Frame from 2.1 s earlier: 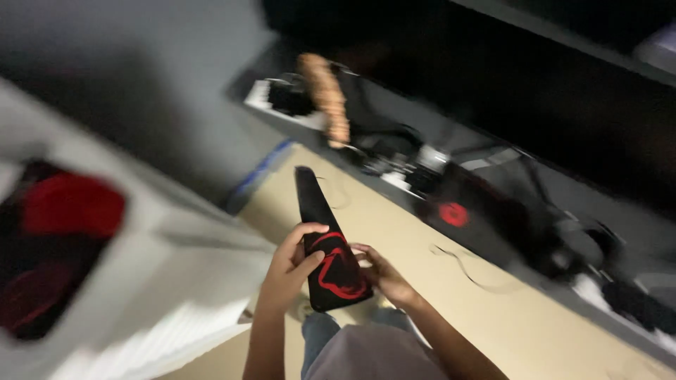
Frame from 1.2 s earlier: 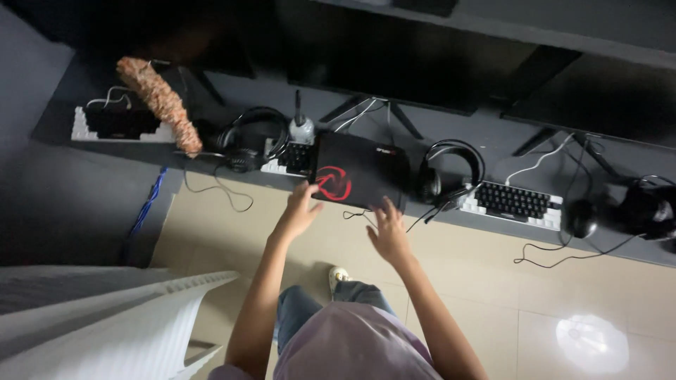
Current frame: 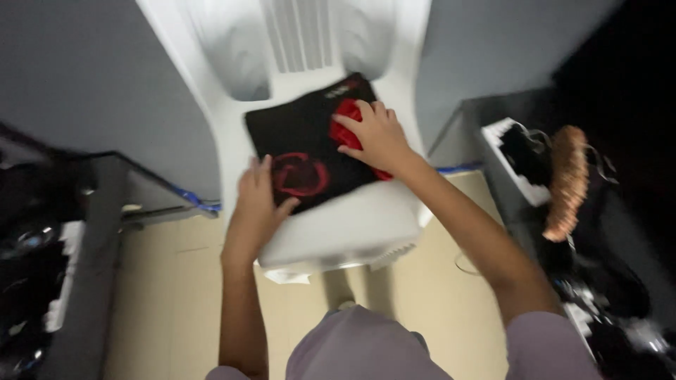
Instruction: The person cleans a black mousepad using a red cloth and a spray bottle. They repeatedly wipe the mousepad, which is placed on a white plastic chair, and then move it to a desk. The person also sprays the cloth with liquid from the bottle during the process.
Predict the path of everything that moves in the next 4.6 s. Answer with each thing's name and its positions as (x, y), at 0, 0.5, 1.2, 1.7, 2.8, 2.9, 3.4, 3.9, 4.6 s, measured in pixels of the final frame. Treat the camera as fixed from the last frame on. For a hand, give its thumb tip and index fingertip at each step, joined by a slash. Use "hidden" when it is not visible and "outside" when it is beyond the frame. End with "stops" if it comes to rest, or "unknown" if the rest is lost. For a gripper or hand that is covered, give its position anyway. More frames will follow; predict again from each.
red cloth: (357, 132) (268, 128) (307, 120) (337, 187) (366, 123) (360, 106) (360, 159) (361, 163) (362, 165)
left hand: (296, 202)/(265, 156) (313, 216)/(251, 159) (315, 221)/(285, 176) (311, 220)/(283, 178) (317, 218)/(288, 176) (318, 216)/(290, 176) (298, 188)/(267, 167) (296, 190)/(271, 161) (308, 183)/(289, 164)
right hand: (343, 150)/(338, 117) (272, 146)/(266, 131) (307, 137)/(303, 121) (334, 204)/(327, 189) (353, 122)/(354, 97) (344, 104)/(347, 82) (350, 164)/(347, 138) (349, 168)/(347, 145) (348, 168)/(347, 148)

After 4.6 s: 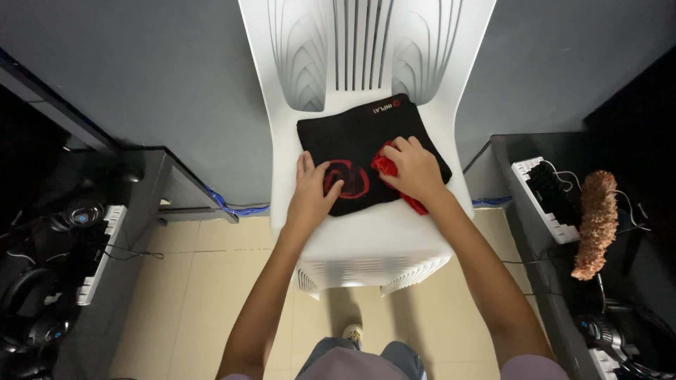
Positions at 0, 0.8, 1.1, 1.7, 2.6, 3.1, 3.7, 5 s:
black mousepad with red logo: (370, 153) (365, 164) (373, 174) (564, 367) outside outside stops
red cloth: (397, 174) (396, 165) (418, 161) (418, 161) (418, 161) (418, 161) (399, 169) (344, 121)
left hand: (341, 183)/(326, 163) (330, 172)/(333, 136) (377, 198)/(377, 134) outside/(599, 349) outside (545, 357)/(562, 336) (346, 209)/(327, 169) (344, 214)/(327, 181)
right hand: (382, 175)/(385, 157) (384, 159)/(391, 143) (380, 182)/(382, 160) outside/(522, 357) outside (534, 359)/(566, 335) (381, 178)/(385, 144) (338, 131)/(337, 115)

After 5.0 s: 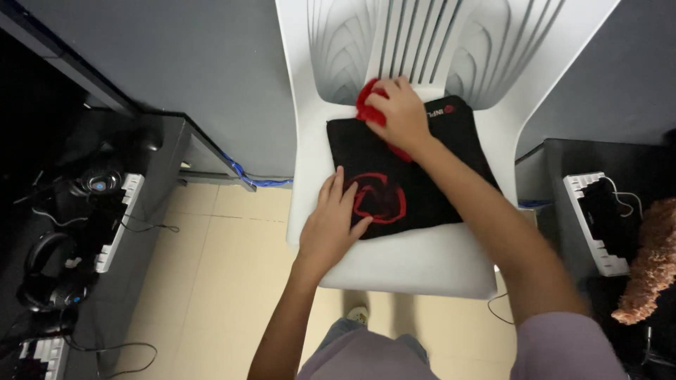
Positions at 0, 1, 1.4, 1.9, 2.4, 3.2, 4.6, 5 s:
black mousepad with red logo: (410, 171) (410, 171) (410, 171) (410, 171) (403, 182) outside outside outside
red cloth: (378, 114) (466, 174) (471, 175) (441, 167) (454, 194) (485, 207) stops
left hand: (369, 221)/(354, 183) (370, 223)/(356, 186) (366, 213)/(345, 179) (365, 206)/(353, 179) (390, 210)/(401, 204) outside outside (450, 325)/(462, 304)
right hand: (369, 123)/(370, 104) (449, 176)/(457, 151) (454, 169)/(466, 146) (428, 161)/(435, 136) (432, 182)/(445, 160) outside outside (472, 301)/(487, 264)

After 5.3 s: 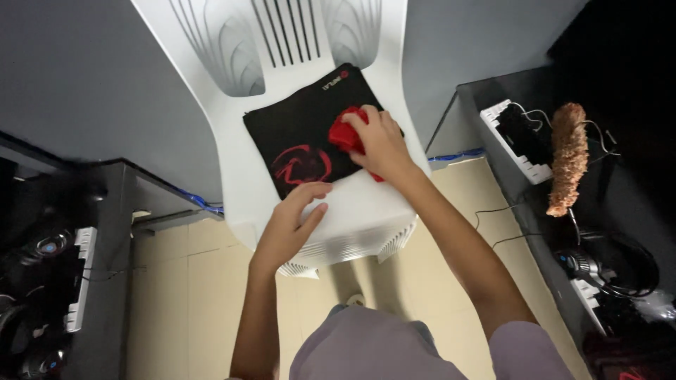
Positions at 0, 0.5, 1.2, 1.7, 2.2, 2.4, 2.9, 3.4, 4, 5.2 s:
red cloth: (354, 135) (380, 190) (508, 305) (529, 338) (505, 305) (503, 295) (494, 271) (490, 247) (515, 212) (489, 252)
spray bottle with black nozzle: (655, 309) (655, 309) (655, 309) (655, 309) (606, 301) (595, 299) (566, 322) (555, 340) (523, 347) (527, 318)
left hand: (325, 206)/(328, 188) (379, 204)/(352, 154) (509, 297)/(505, 291) (520, 348)/(524, 322) (513, 308)/(495, 316) (505, 292)/(497, 296) (471, 272)/(482, 253) (475, 238)/(479, 238) (496, 203)/(502, 194) (473, 241)/(483, 232)
right hand: (351, 159)/(345, 116) (394, 177)/(389, 168) (558, 329)/(557, 309) (527, 331)/(531, 324) (577, 295)/(628, 301) (583, 301)/(605, 298) (560, 310)/(577, 293) (529, 321)/(527, 305) (505, 325)/(502, 315) (494, 308)/(488, 285)

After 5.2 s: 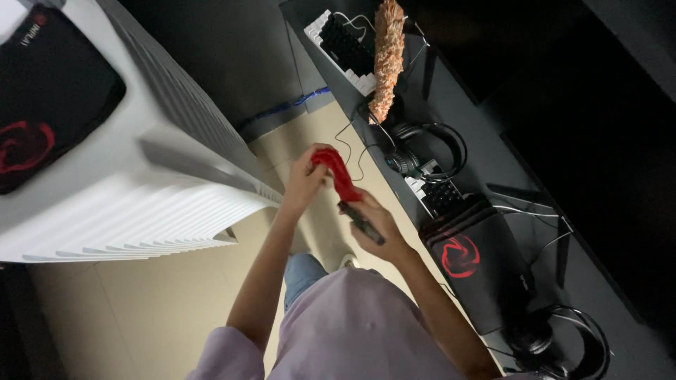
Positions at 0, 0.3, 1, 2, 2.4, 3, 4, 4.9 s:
red cloth: (335, 171) (336, 174) (329, 156) (373, 213) (383, 203) (377, 198) (343, 185) (309, 177)
spray bottle with black nozzle: (362, 227) (347, 238) (381, 244) (443, 192) (474, 169) (467, 177) stops
left hand: (325, 165)/(333, 152) (340, 175)/(328, 148) (319, 137)/(338, 128) (380, 197)/(390, 190) (383, 203)/(394, 197) (379, 192)/(389, 185) (325, 185)/(326, 179) (289, 173)/(284, 158)
right hand: (353, 223)/(343, 204) (346, 241)/(332, 220) (368, 229)/(369, 226) (423, 185)/(456, 175) (456, 168)/(499, 161) (444, 200)/(464, 182) (359, 173)/(366, 151) (327, 175)/(324, 162)

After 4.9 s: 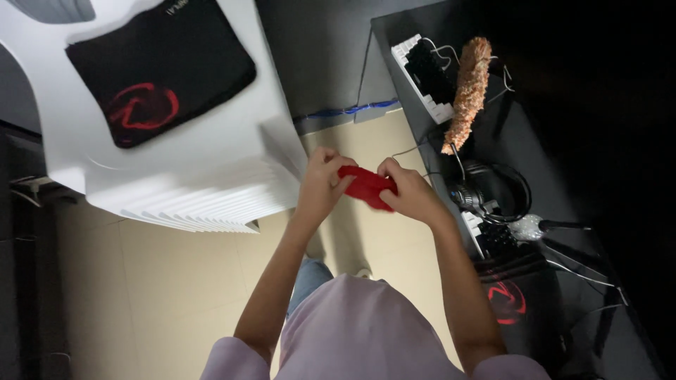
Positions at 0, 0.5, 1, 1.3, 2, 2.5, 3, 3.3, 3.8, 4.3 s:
black mousepad with red logo: (161, 69) (161, 69) (161, 69) (161, 69) (161, 69) (161, 69) (161, 69) (161, 69) (161, 69) (139, 133)
red cloth: (368, 187) (348, 185) (349, 173) (293, 170) (188, 91) (188, 145) (210, 116) (216, 41) (269, 87) (280, 80)
left hand: (350, 178)/(351, 163) (312, 170)/(351, 175) (338, 189)/(343, 169) (271, 176)/(268, 155) (179, 175)/(126, 141) (148, 165)/(113, 139) (163, 166)/(139, 152) (171, 168)/(141, 149) (175, 166)/(143, 150) (145, 138)/(137, 149)
right hand: (384, 189)/(384, 176) (376, 208)/(363, 192) (383, 184)/(413, 131) (329, 157)/(326, 133) (169, 117)/(139, 83) (192, 163)/(146, 144) (220, 138)/(180, 116) (190, 68)/(170, 26) (259, 111)/(233, 79) (255, 97)/(241, 62)

